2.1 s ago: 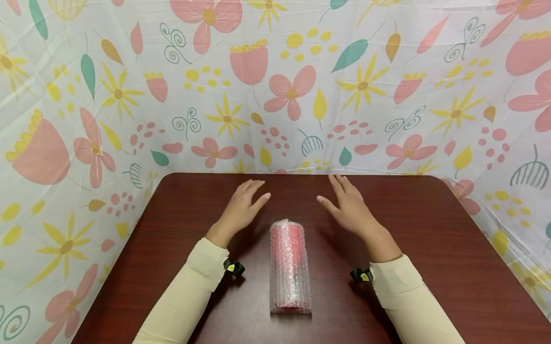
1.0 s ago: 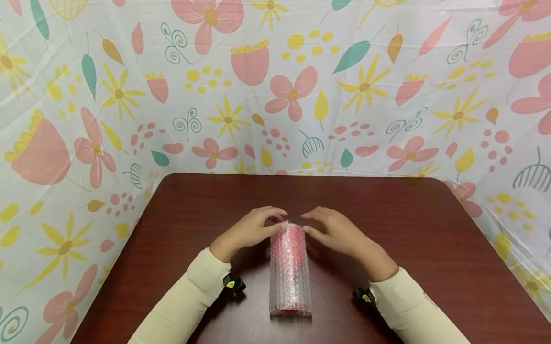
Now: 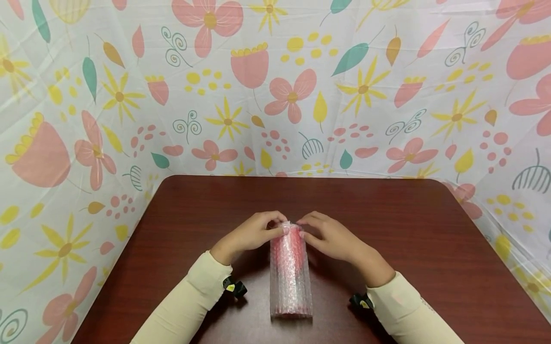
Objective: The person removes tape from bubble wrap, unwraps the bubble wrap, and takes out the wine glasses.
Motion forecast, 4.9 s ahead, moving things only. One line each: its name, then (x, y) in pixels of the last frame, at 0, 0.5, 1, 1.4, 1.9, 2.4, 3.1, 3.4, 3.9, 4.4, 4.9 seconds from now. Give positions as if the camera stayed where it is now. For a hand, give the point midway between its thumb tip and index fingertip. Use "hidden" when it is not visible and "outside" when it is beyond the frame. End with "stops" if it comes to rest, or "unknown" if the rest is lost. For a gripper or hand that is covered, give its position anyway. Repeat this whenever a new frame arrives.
bubble-wrapped red wine glasses: (290, 270) (291, 268) (290, 261) (289, 252) (287, 240) (286, 236) (284, 228) stops
left hand: (297, 228) (299, 225) (297, 218) (293, 205) (290, 199) (293, 202) (289, 195) stops
right hand: (307, 230) (304, 229) (302, 225) (304, 218) (309, 208) (310, 205) (316, 199) (318, 197) (321, 197) stops

